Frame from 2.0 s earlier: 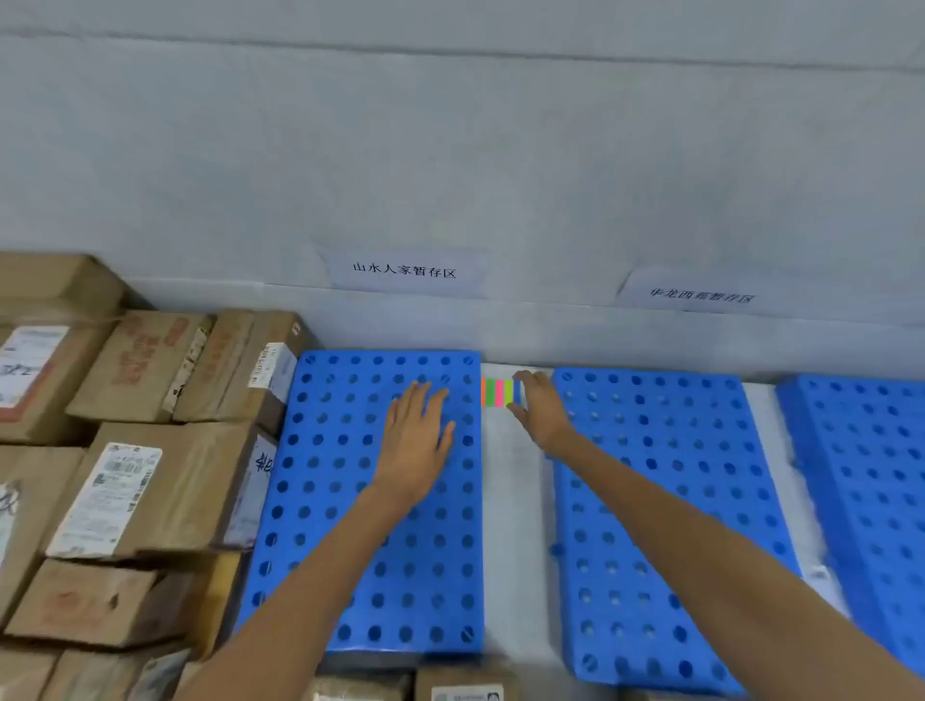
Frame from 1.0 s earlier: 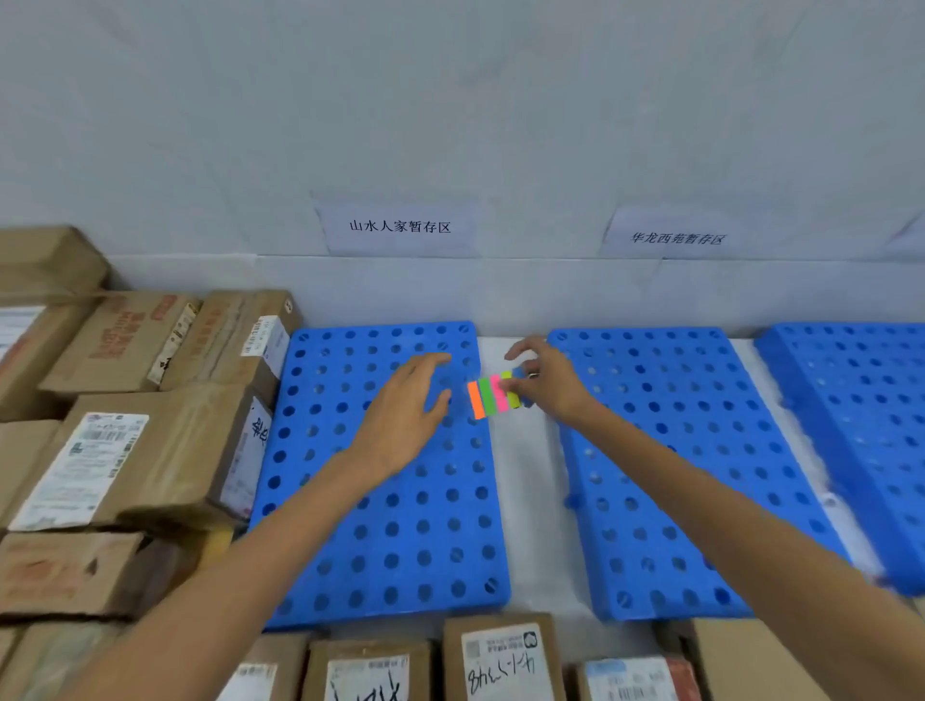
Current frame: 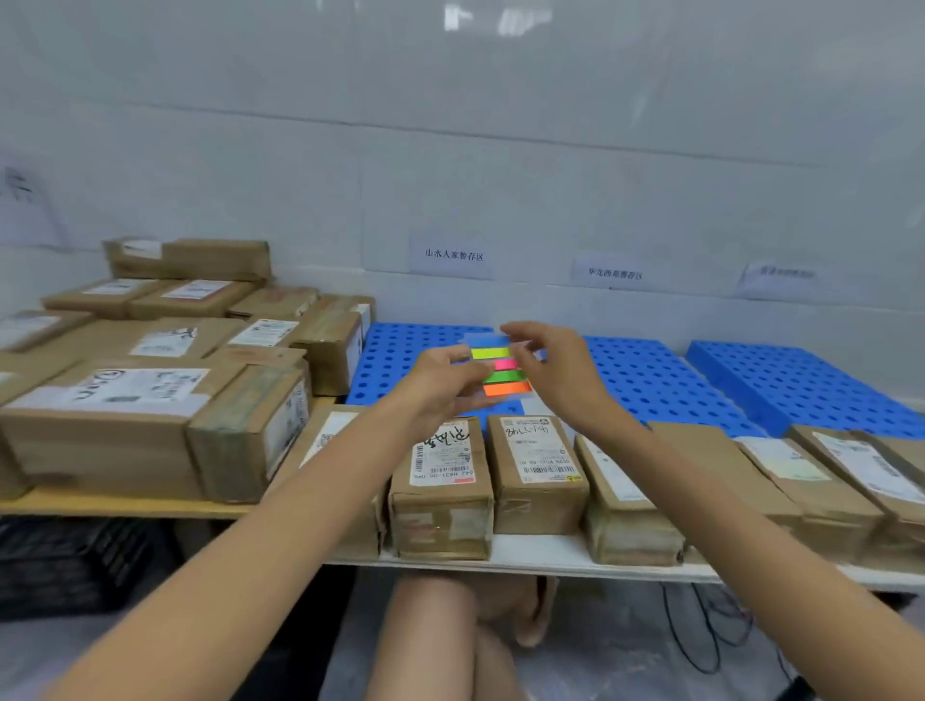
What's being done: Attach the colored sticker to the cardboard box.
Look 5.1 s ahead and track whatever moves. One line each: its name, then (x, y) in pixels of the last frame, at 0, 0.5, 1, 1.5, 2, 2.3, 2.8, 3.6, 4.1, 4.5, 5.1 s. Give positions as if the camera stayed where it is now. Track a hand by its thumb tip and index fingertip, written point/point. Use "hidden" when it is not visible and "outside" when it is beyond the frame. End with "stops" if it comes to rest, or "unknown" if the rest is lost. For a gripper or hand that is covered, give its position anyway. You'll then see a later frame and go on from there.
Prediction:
pad of multicolored sticky tabs: (499, 364) (477, 331) (476, 347) (470, 337) (465, 337) (459, 338) (446, 339) (453, 346) (449, 344) (435, 345) (428, 349)
left hand: (495, 367)/(498, 363) (472, 327)/(479, 325) (462, 334)/(463, 330) (447, 331)/(452, 334) (447, 343)/(446, 337) (438, 340)/(437, 336) (435, 338)/(442, 335) (439, 356)/(465, 344) (436, 339)/(449, 342) (417, 340)/(433, 343) (406, 340)/(425, 344)
right hand: (512, 345)/(501, 331) (492, 323)/(486, 298) (480, 319)/(477, 309) (460, 325)/(457, 312) (447, 333)/(445, 318) (458, 333)/(458, 313) (456, 328)/(457, 313) (432, 333)/(441, 335) (437, 330)/(433, 322) (454, 326)/(448, 315) (448, 332)/(453, 328)

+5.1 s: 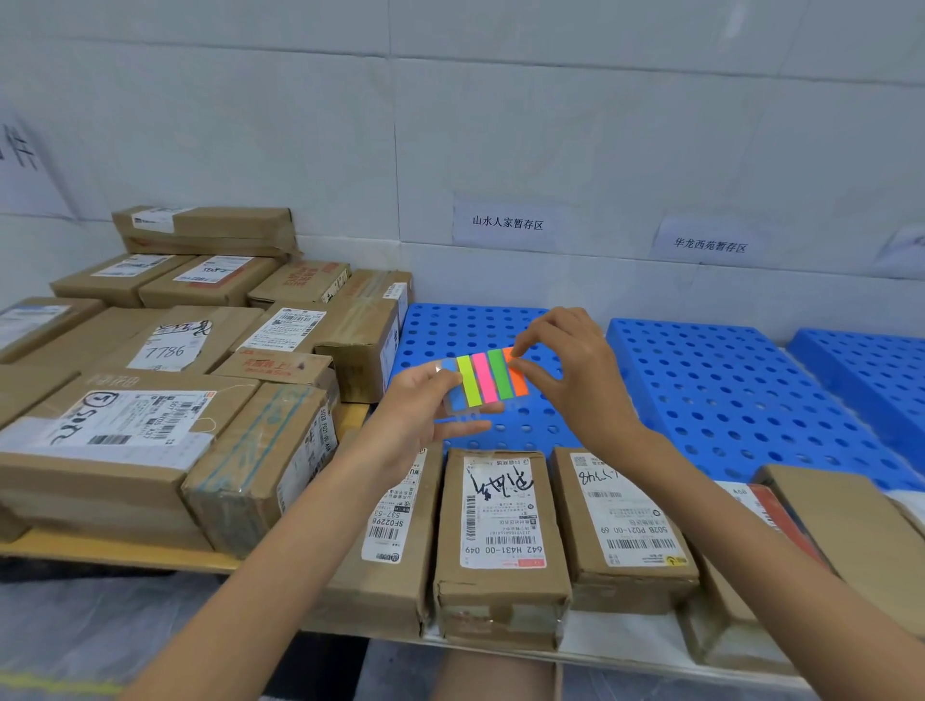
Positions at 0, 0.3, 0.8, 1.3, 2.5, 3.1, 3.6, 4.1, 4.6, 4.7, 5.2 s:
pad of multicolored sticky tabs: (484, 380) (477, 381) (447, 430) (352, 409) (432, 456) (500, 429) (492, 422) (491, 426) (472, 411) (463, 408) (459, 420)
orange sticky tab: hidden hidden hidden (431, 441) (388, 503) (388, 503) (388, 503) (388, 503) (388, 503) (388, 503) hidden
green sticky tab: hidden hidden hidden hidden hidden hidden hidden hidden (488, 405) (493, 406) (505, 514)
left hand: (456, 370)/(480, 371) (461, 376)/(476, 377) (453, 384)/(465, 400) (343, 357)/(347, 360) (436, 398)/(443, 399) (502, 425)/(502, 410) (497, 417)/(495, 413) (496, 390)/(508, 415) (468, 384)/(476, 399) (456, 381)/(465, 396) (453, 391)/(462, 408)
right hand: (512, 357)/(518, 352) (501, 363)/(505, 356) (447, 397)/(453, 390) (435, 417)/(436, 416) (455, 417)/(449, 407) (520, 416)/(509, 392) (506, 398)/(509, 401) (497, 401)/(503, 400) (500, 409)/(503, 407) (512, 408)/(514, 410) (494, 508)/(499, 500)

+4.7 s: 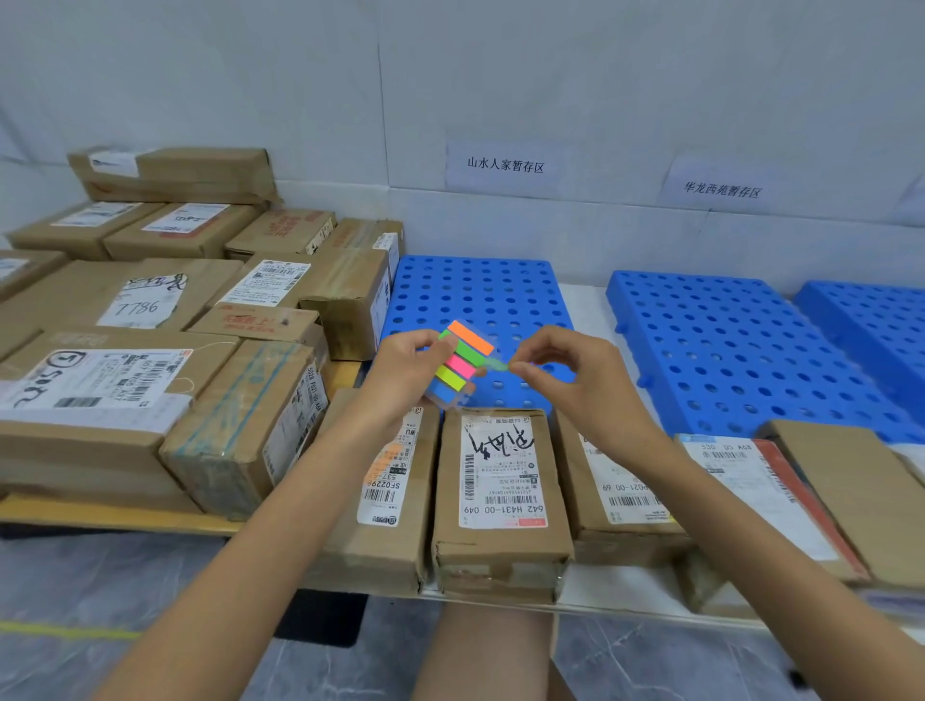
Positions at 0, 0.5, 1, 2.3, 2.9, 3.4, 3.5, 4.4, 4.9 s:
pad of multicolored sticky tabs: (460, 366) (456, 378) (488, 397) (540, 428) (540, 422) (552, 430) (552, 431) (558, 424) (535, 388)
green sticky tab: (493, 363) (504, 472) (512, 468) stops
left hand: (453, 337)/(462, 353) (450, 347)/(459, 365) (482, 366)/(498, 376) (528, 410)/(567, 390) (517, 399)/(558, 384) (555, 395)/(580, 400) (562, 397)/(583, 400) (556, 384)/(584, 398) (515, 374)/(526, 354)
right hand: (513, 365)/(516, 367) (494, 468)/(498, 460) (556, 400)/(546, 394) (539, 405)/(538, 403) (539, 401)/(533, 392) (548, 410)/(552, 407) (553, 410)/(553, 407) (548, 410)/(553, 407) (613, 399)/(616, 391)

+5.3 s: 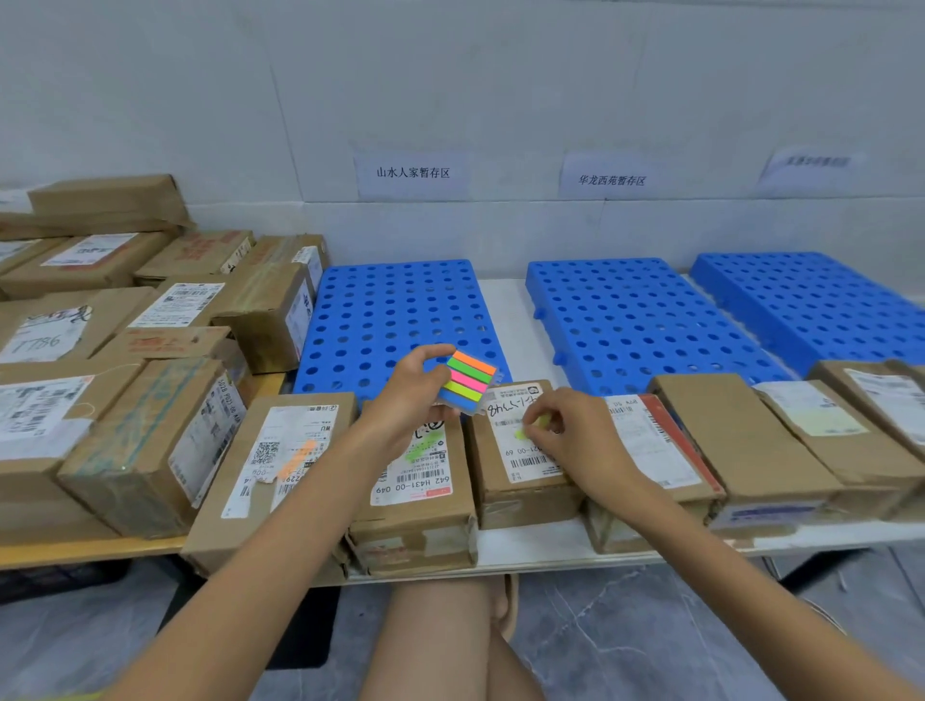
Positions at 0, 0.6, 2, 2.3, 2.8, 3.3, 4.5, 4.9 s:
pad of multicolored sticky tabs: (467, 383) (513, 399) (574, 400) (583, 398) (592, 390) (561, 379) (647, 401) (659, 406)
orange sticky tab: hidden hidden hidden hidden (614, 360) (645, 409) (648, 440) (648, 440)
left hand: (444, 364)/(454, 346) (499, 375)/(506, 376) (589, 366)/(601, 373) (594, 361)/(605, 367) (606, 348)/(610, 366) (561, 340)/(569, 347) (656, 396)/(663, 363) (668, 401)/(678, 364)
right hand: (525, 427)/(525, 424) (559, 373)/(554, 366) (594, 373)/(597, 369) (601, 365)/(606, 366) (611, 364)/(614, 360) (656, 394)/(657, 384) (669, 382)/(652, 359) (667, 391)/(676, 381)

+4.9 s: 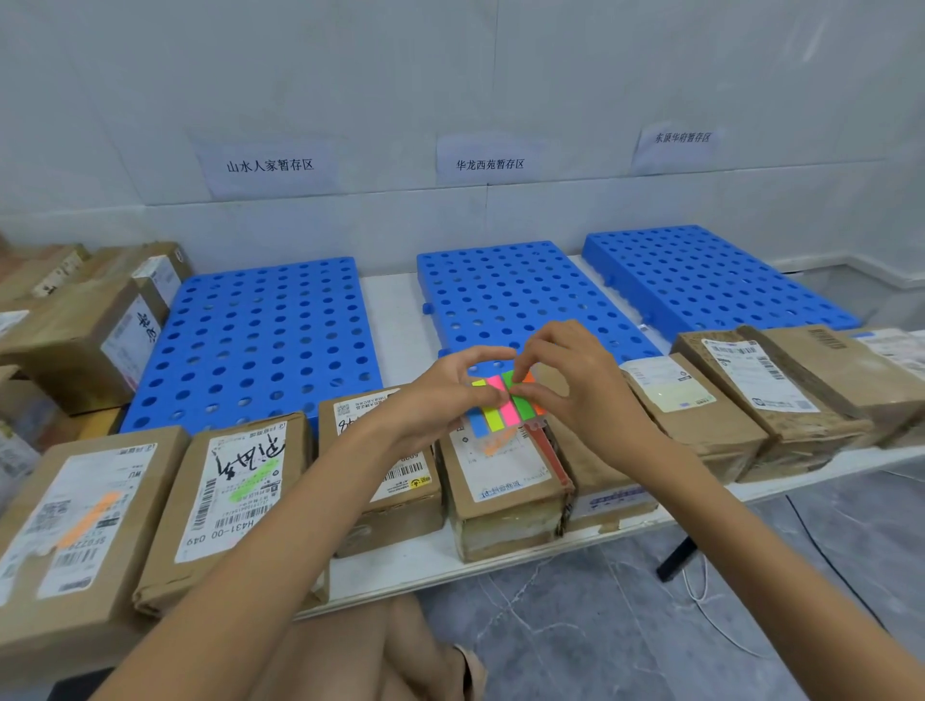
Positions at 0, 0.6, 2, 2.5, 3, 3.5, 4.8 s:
pad of multicolored sticky tabs: (503, 405) (504, 405) (517, 389) (525, 401) (542, 405) (558, 403) (562, 384)
left hand: (510, 398)/(523, 358) (501, 380)/(524, 370) (512, 353)/(518, 352) (528, 361)/(536, 361) (554, 363)/(559, 371) (542, 394)/(560, 371) (557, 362)/(560, 349)
right hand: (509, 388)/(516, 376) (523, 383)/(520, 376) (600, 415)/(595, 411) (582, 413)/(598, 406) (548, 385)/(549, 362) (549, 380)/(530, 363) (577, 389)/(581, 385)

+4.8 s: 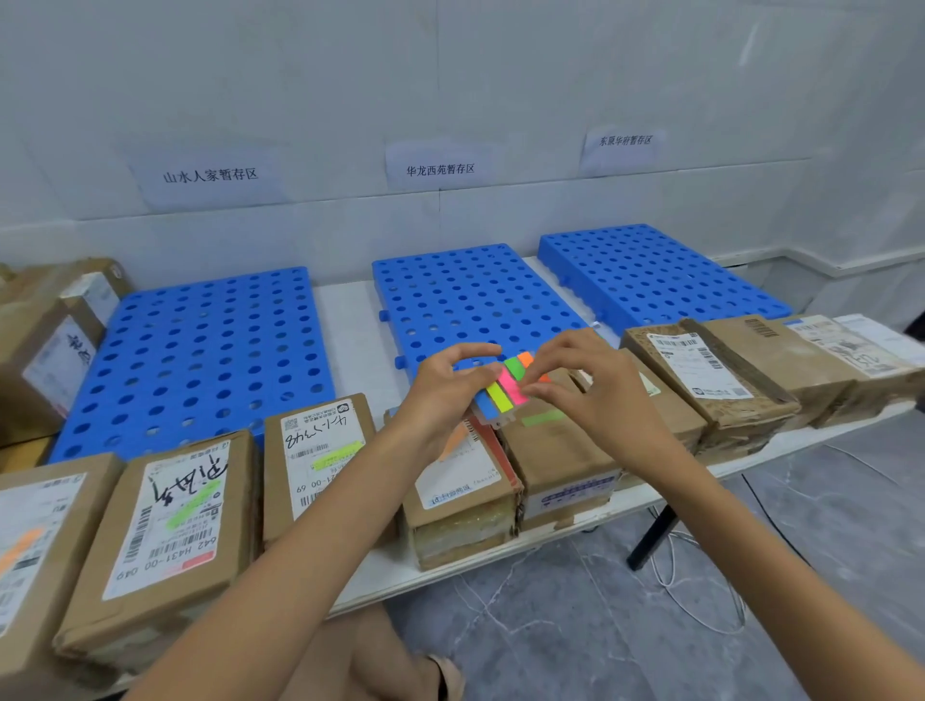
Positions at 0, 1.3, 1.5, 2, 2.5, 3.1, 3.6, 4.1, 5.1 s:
pad of multicolored sticky tabs: (506, 386) (561, 394) (544, 391) (587, 397) (583, 400) (581, 414) (573, 414) (566, 413) (550, 398)
pink sticky tab: (513, 389) (624, 393) (637, 394) (637, 396) (634, 392) (588, 381) (582, 387) (568, 410) hidden
left hand: (502, 364)/(505, 351) (550, 358)/(555, 351) (529, 357)/(536, 349) (567, 371)/(575, 359) (566, 372)/(573, 360) (578, 382)/(579, 372) (562, 384)/(568, 370) (549, 387)/(561, 375) (524, 390)/(537, 368)
right hand: (520, 389)/(523, 385) (575, 361)/(562, 353) (652, 358)/(655, 360) (636, 388)/(647, 388) (630, 386)/(638, 383) (578, 386)/(563, 358) (575, 394)/(552, 373) (554, 425)/(542, 382) (531, 387)/(527, 374)

